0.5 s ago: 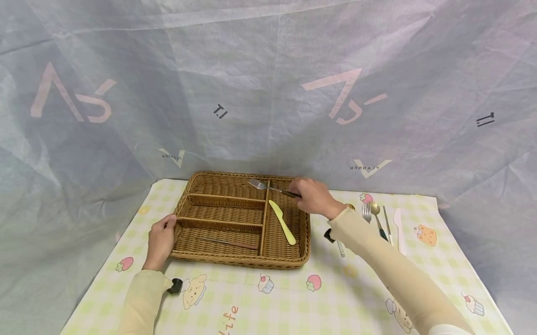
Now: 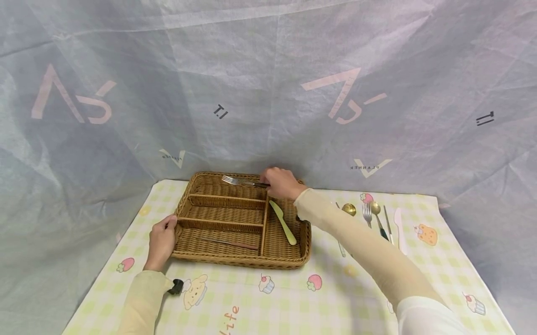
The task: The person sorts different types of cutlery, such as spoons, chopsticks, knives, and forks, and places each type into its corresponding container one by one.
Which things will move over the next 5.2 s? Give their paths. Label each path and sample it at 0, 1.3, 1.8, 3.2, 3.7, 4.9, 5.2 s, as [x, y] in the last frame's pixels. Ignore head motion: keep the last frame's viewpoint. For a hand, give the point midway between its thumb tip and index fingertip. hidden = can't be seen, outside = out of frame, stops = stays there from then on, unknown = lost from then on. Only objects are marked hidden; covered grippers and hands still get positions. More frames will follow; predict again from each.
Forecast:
black-handled fork: [248, 183] [231, 195] stops
right hand: [265, 186] [245, 186] [245, 187] [286, 216] [317, 236] [390, 244] [403, 235]

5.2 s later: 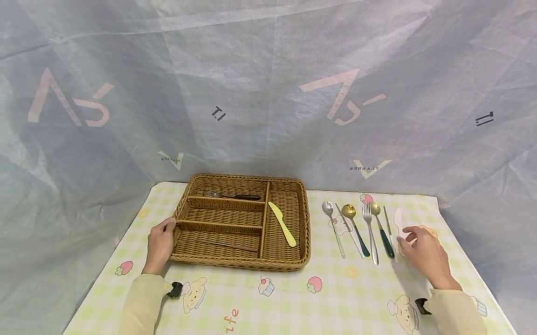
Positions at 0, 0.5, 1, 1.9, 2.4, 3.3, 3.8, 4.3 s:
pink plastic knife: [400, 230] [400, 231] [401, 230] [401, 232] [402, 233] [407, 243] [409, 250] [410, 255]
right hand: [403, 236] [403, 241] [406, 244] [408, 244] [411, 247] [416, 262] [418, 271] [420, 280]

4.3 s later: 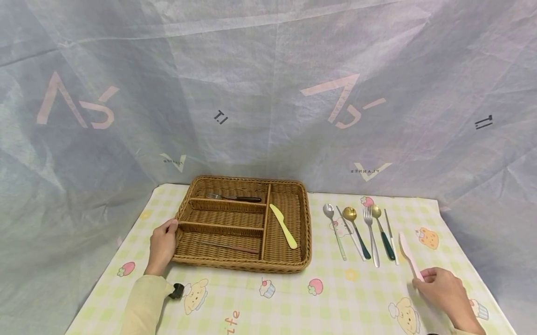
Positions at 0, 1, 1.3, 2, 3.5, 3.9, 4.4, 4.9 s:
pink plastic knife: [410, 258] [386, 245] [372, 235] [322, 216] [284, 212] [282, 217] stops
right hand: [421, 283] [394, 265] [378, 255] [331, 236] [296, 226] [292, 231] [291, 233] [287, 220]

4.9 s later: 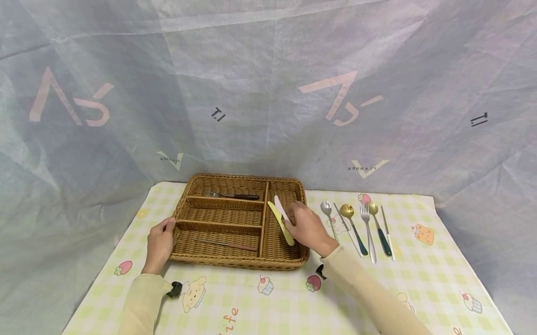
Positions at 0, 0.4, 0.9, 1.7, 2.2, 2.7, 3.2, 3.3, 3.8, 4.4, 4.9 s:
right hand: [285, 217] [307, 226] [333, 246] [371, 260] [396, 246] [398, 236] [395, 239] [395, 240] [397, 247] stops

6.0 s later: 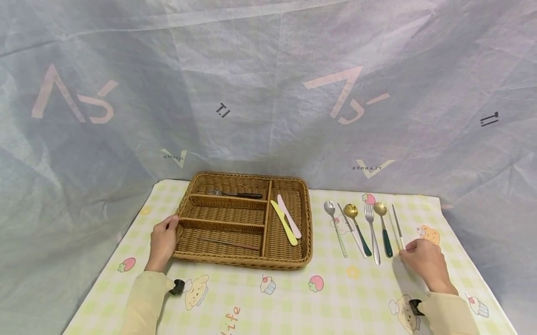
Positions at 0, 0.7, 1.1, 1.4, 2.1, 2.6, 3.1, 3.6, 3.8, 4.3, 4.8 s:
white-handled metal chopstick: [400, 234] [400, 234] [391, 230] [380, 227] [353, 217] [327, 212] [292, 209] [253, 218] [243, 222] [228, 230] [228, 242]
right hand: [407, 254] [409, 254] [400, 250] [392, 249] [367, 237] [341, 229] [311, 222] [279, 229] [274, 228] [253, 231] [248, 244]

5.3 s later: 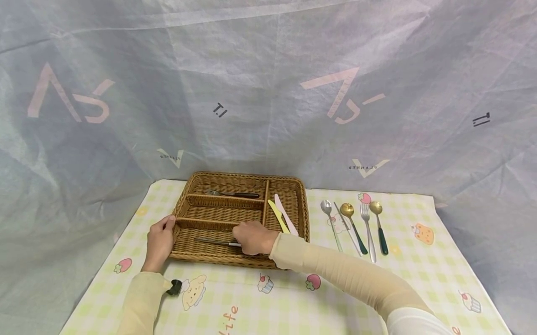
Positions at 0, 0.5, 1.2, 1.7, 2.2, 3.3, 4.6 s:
right hand: [244, 245] [244, 242] [256, 237] [302, 232] [346, 238] [387, 234] [387, 243]

